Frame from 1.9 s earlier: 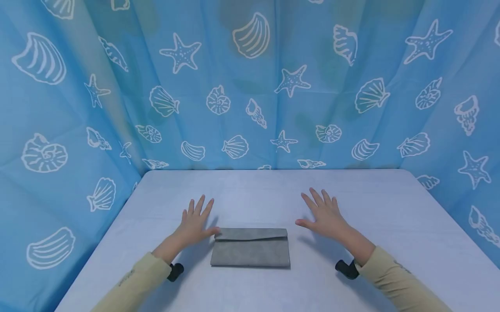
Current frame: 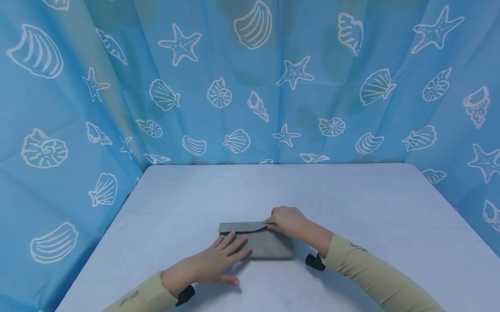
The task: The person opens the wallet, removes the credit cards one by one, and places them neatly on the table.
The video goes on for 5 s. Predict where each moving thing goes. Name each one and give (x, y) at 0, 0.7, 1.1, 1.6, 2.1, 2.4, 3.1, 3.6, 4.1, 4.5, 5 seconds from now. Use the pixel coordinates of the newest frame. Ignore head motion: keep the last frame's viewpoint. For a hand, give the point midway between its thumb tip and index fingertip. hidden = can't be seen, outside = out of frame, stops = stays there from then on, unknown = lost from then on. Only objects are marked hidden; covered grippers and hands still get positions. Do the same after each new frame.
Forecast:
gray trifold wallet: (256, 241) (267, 233) (267, 233) (266, 233) (267, 233) (267, 232) stops
right hand: (271, 223) (281, 217) (272, 222) (266, 221) (268, 220) (269, 210) (292, 200) (295, 205) stops

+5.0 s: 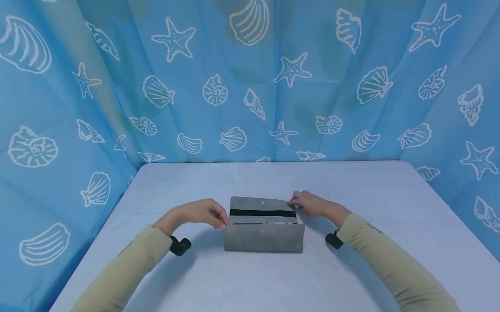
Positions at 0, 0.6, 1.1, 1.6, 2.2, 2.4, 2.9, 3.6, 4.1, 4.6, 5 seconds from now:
left hand: (232, 224) (231, 269) (237, 265) (241, 267) (246, 234) (246, 217) (249, 202) unknown
right hand: (295, 204) (292, 205) (295, 199) (295, 198) (295, 198) (296, 198) (296, 199) (297, 200) (291, 207) (287, 216) (284, 218)

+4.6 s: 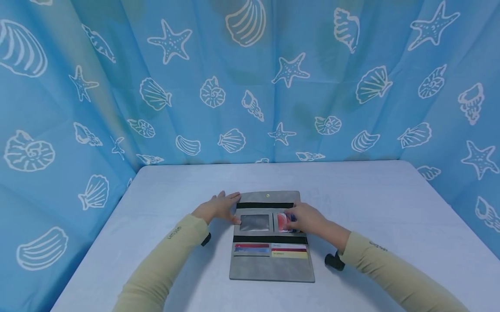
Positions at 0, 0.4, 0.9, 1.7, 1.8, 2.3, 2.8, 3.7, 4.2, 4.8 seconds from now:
white card with red circle: (282, 223) (282, 222) (283, 222) (283, 223) (283, 223) (286, 223) (290, 223) (303, 219) (311, 203) (326, 183)
right hand: (286, 218) (284, 220) (285, 213) (287, 213) (287, 212) (293, 212) (300, 213) (316, 209) (323, 192) (339, 173)

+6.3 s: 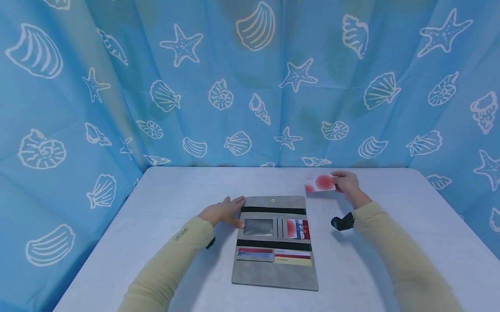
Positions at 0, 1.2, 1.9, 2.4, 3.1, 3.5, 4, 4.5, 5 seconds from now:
right hand: (333, 175) (326, 188) (325, 190) (324, 190) (318, 193) (296, 218) (293, 224) (293, 223) (296, 221)

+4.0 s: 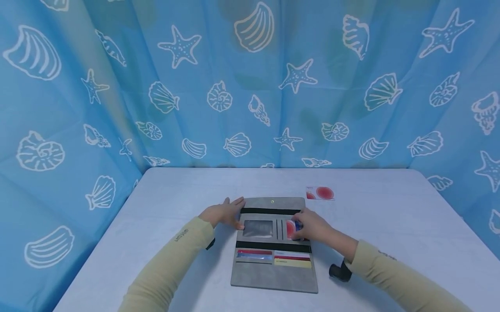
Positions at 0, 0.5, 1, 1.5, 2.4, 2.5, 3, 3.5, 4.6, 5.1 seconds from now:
white card with red circle: (291, 230) (292, 229) (293, 229) (300, 230) (344, 196) (348, 192) (350, 188) (351, 193) stops
right hand: (292, 226) (293, 225) (295, 223) (307, 224) (357, 191) (361, 187) (364, 182) (362, 191) (359, 194) unknown

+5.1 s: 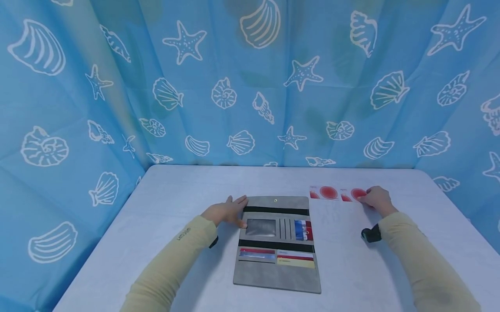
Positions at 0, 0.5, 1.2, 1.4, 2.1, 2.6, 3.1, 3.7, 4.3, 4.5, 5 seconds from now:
blue VIP card: (300, 230) (300, 230) (300, 230) (300, 230) (300, 229) (301, 229) (301, 229) (306, 230) (312, 230) (318, 229) (339, 219)

